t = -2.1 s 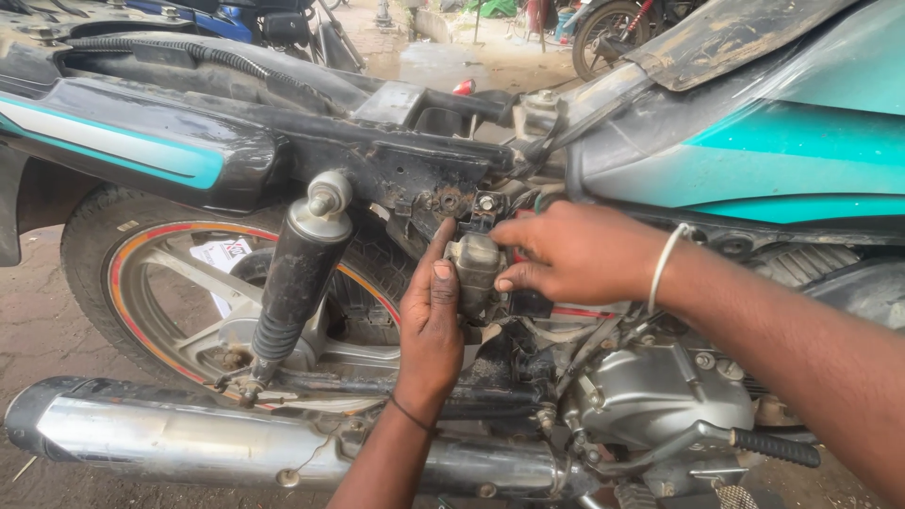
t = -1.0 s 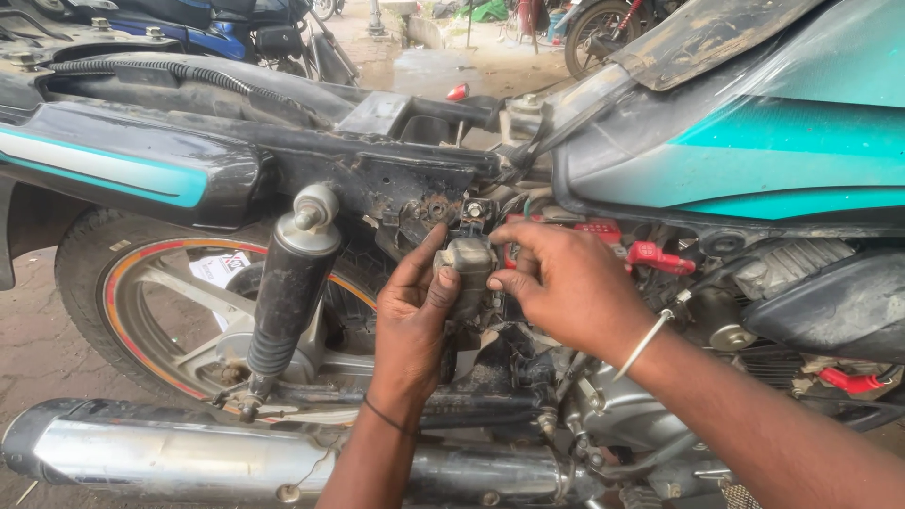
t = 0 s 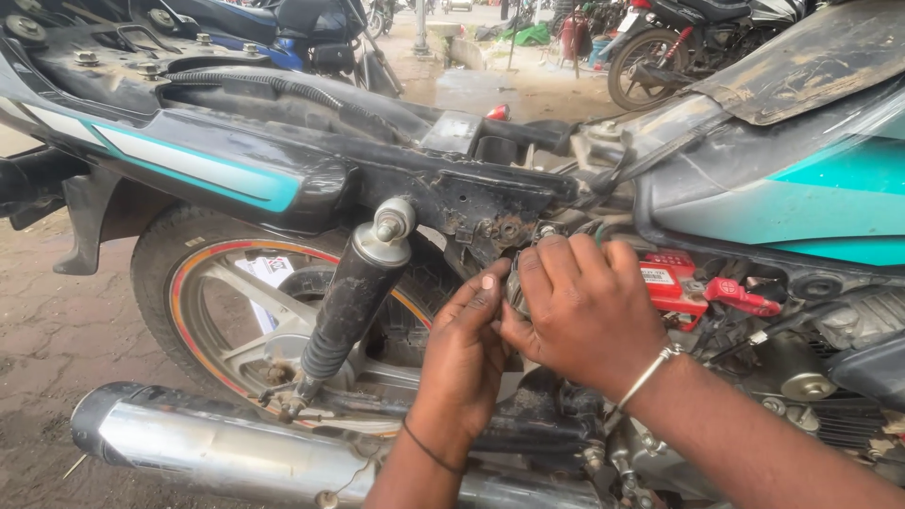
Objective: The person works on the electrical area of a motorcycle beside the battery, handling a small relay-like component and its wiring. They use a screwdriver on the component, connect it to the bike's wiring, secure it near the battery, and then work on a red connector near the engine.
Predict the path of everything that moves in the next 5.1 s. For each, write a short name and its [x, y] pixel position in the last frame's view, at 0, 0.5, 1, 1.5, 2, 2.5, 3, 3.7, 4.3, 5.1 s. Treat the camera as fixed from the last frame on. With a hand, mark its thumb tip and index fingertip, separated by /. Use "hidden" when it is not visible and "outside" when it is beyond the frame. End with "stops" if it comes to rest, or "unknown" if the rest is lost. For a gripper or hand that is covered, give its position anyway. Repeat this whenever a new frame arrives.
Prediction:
grey rubber-covered relay: [516, 287] [525, 289] [528, 301] [529, 303] [540, 301] [538, 296] [526, 296] [539, 290] [536, 281] [529, 281]
left hand: [486, 280]/[512, 263] [503, 292]/[508, 265] [488, 281]/[513, 293] [505, 265]/[526, 276] [512, 303]/[528, 285] [523, 315]/[512, 308] [510, 312]/[498, 281] [523, 318]/[528, 274] [517, 300]/[516, 272] [504, 292]/[511, 269]
right hand: [505, 304]/[535, 262] [517, 326]/[529, 254] [527, 304]/[526, 271] [524, 306]/[525, 272] [529, 303]/[538, 260] [535, 315]/[554, 273] [541, 319]/[566, 248] [525, 307]/[555, 250] [527, 299]/[557, 262] [521, 297]/[560, 257]

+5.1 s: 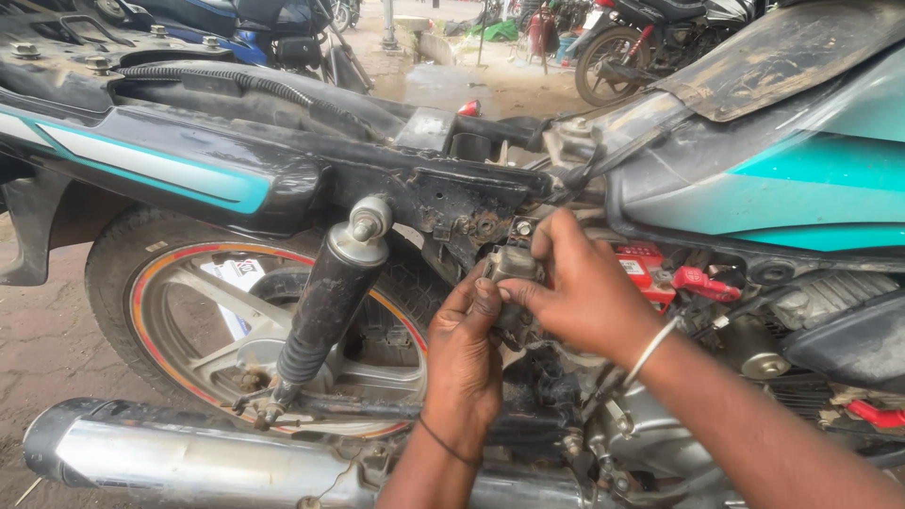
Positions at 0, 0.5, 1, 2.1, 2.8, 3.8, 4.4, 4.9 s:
grey rubber-covered relay: [512, 274] [514, 280] [521, 277] [528, 283] [511, 279] [549, 279] stops
left hand: [489, 285]/[495, 262] [502, 294]/[502, 258] [504, 295]/[500, 266] [533, 354]/[498, 328] [531, 337]/[492, 329] [547, 318]/[558, 297] [542, 314]/[539, 299] [539, 317]/[567, 275]
right hand: [505, 289]/[542, 250] [510, 299]/[539, 252] [516, 295]/[541, 239] [522, 299]/[544, 246] [586, 327]/[613, 319] [569, 325]/[584, 296] [562, 318]/[579, 299] [579, 329]/[582, 285]

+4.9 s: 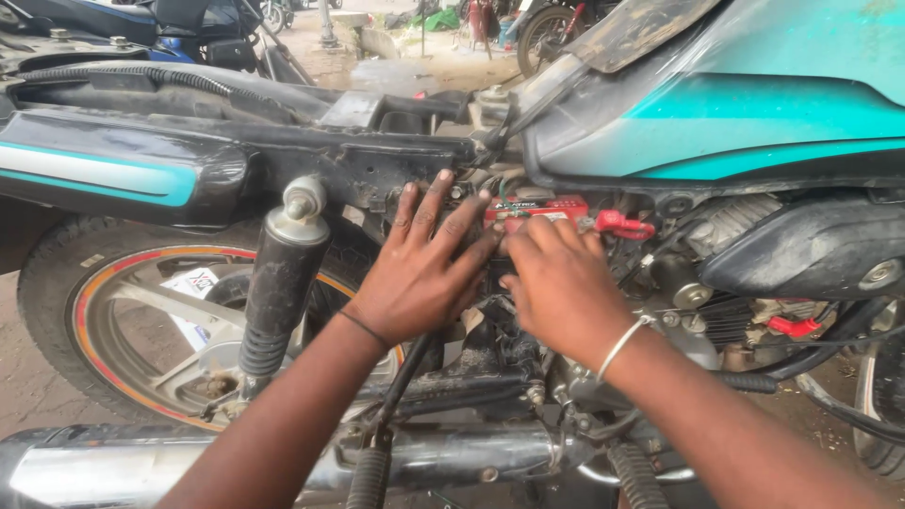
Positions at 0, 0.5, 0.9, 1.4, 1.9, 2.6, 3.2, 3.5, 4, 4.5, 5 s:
black fuse box lid: [505, 257] [507, 258] [547, 259] [597, 260] hidden hidden hidden hidden [623, 228] stops
red blade fuse: hidden hidden hidden [549, 261] [549, 261] [549, 261] [554, 242] [556, 233] [560, 217] [605, 256] [647, 269]
left hand: [473, 273]/[491, 230] [475, 272]/[484, 245] [493, 239]/[502, 206] [506, 286]/[495, 257] [504, 295]/[492, 256] [514, 270]/[501, 259] [524, 289]/[519, 259] [524, 302]/[509, 261] [531, 293]/[515, 255] stops
right hand: [511, 279]/[508, 239] [508, 277]/[509, 242] [543, 228]/[557, 205] [621, 252]/[604, 237] [572, 271]/[559, 255] [567, 274]/[567, 261] [550, 273]/[548, 261] [552, 272]/[546, 262] [576, 214]/[565, 215] [635, 268]/[608, 269] [671, 282]/[643, 267]

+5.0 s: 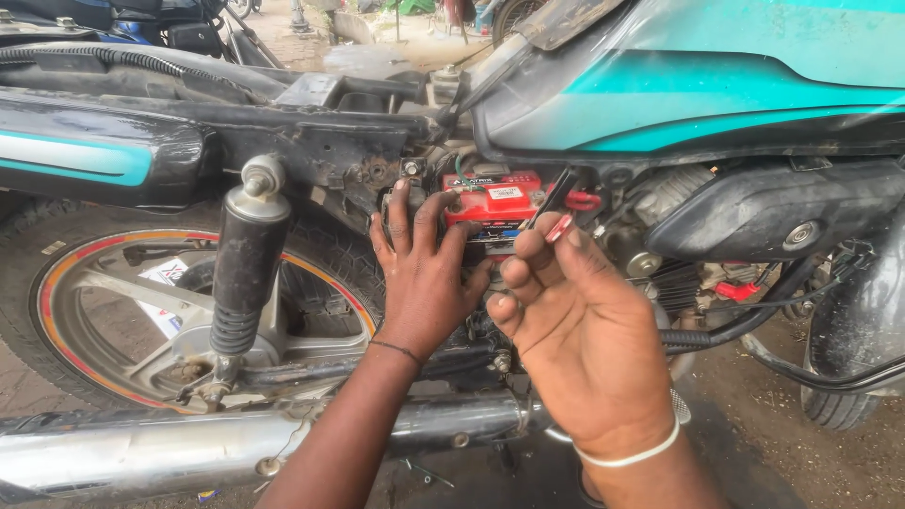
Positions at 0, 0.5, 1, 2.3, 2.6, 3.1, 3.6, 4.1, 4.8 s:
red blade fuse: [559, 228] [572, 240] [575, 240] hidden [488, 235] hidden hidden hidden hidden
blue blade fuse: [509, 233] [509, 233] [509, 233] [509, 233] [509, 233] [515, 240] [522, 247] [530, 256] [532, 251]
left hand: [488, 269]/[470, 230] [488, 267]/[469, 229] [489, 268]/[469, 229] [482, 268]/[453, 230] [481, 267]/[452, 232] [475, 273]/[474, 228] [471, 263]/[482, 227] [468, 266]/[477, 228] [467, 271]/[477, 233]
right hand: [580, 238]/[557, 227] [589, 254]/[566, 239] [596, 249]/[567, 241] [487, 218]/[486, 210] [498, 233]/[495, 228] [513, 257]/[498, 233] [514, 237]/[508, 234] [544, 259]/[531, 261] [556, 261]/[542, 264]

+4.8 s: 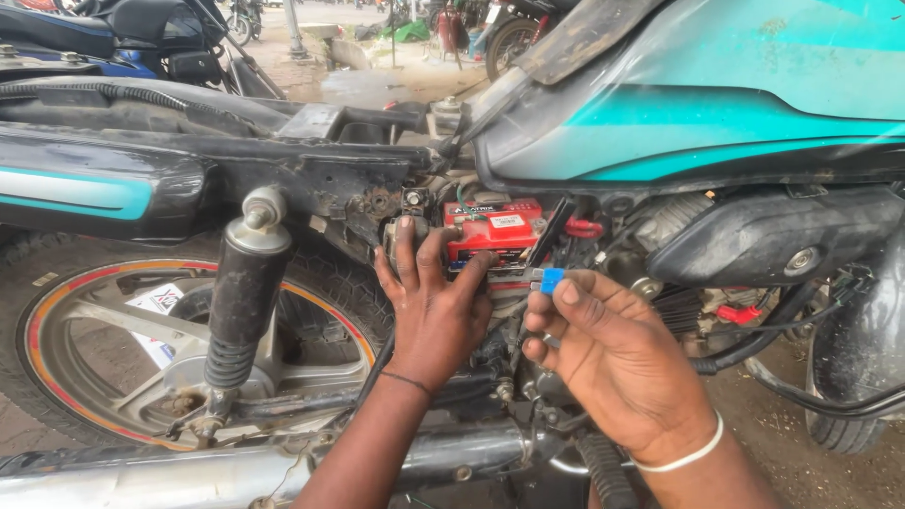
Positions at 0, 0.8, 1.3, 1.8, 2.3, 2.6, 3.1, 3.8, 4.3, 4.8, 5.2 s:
blue blade fuse: [549, 280] [559, 267] [499, 245] [511, 252] hidden hidden hidden hidden hidden hidden hidden
left hand: [479, 297]/[489, 259] [479, 294]/[490, 256] [477, 290]/[488, 251] [474, 294]/[487, 252] [474, 293]/[484, 254] [475, 294]/[487, 256] [476, 296]/[480, 250] [464, 308]/[451, 263] [459, 303]/[456, 262] [461, 295]/[458, 250] [464, 277]/[459, 250]
right hand: [575, 291]/[561, 294] [582, 274]/[563, 274] [515, 240]/[508, 226] [527, 255]/[516, 248] [525, 289]/[512, 255] [512, 284]/[509, 259] [512, 278]/[518, 258] [490, 290]/[491, 258] [495, 278]/[482, 257] [486, 271]/[487, 255] [496, 259]/[491, 255]

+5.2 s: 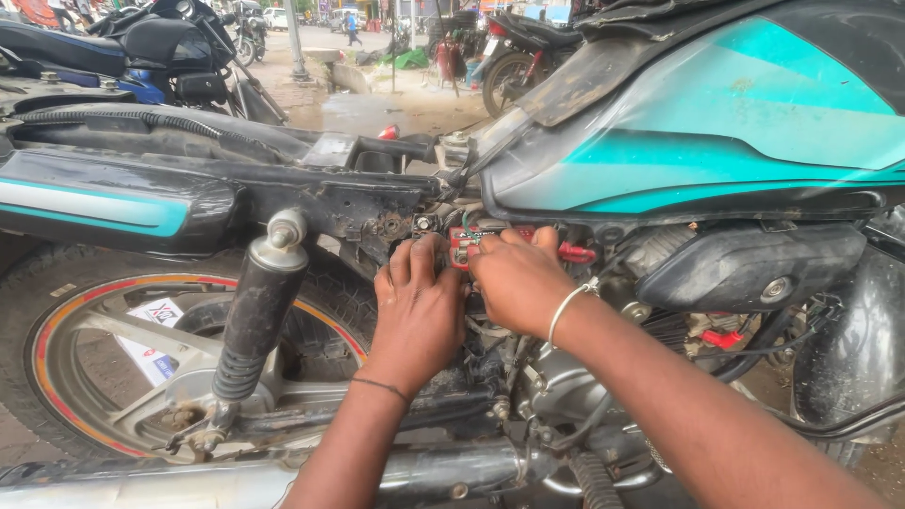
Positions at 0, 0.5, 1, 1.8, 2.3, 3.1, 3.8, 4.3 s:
blue blade fuse: hidden hidden hidden [486, 362] [498, 319] [509, 280] hidden hidden
left hand: [460, 296]/[456, 271] [458, 288]/[451, 273] [455, 287]/[448, 267] [455, 292]/[455, 282] [458, 289]/[455, 279] [462, 302]/[458, 280] [456, 318]/[450, 269] [462, 320]/[463, 272]
right hand: [489, 280]/[485, 277] [484, 280]/[475, 264] [483, 280]/[472, 260] [515, 366]/[502, 382] [518, 323]/[509, 332] [519, 280]/[515, 273] [483, 281]/[474, 276] [488, 311]/[480, 275]

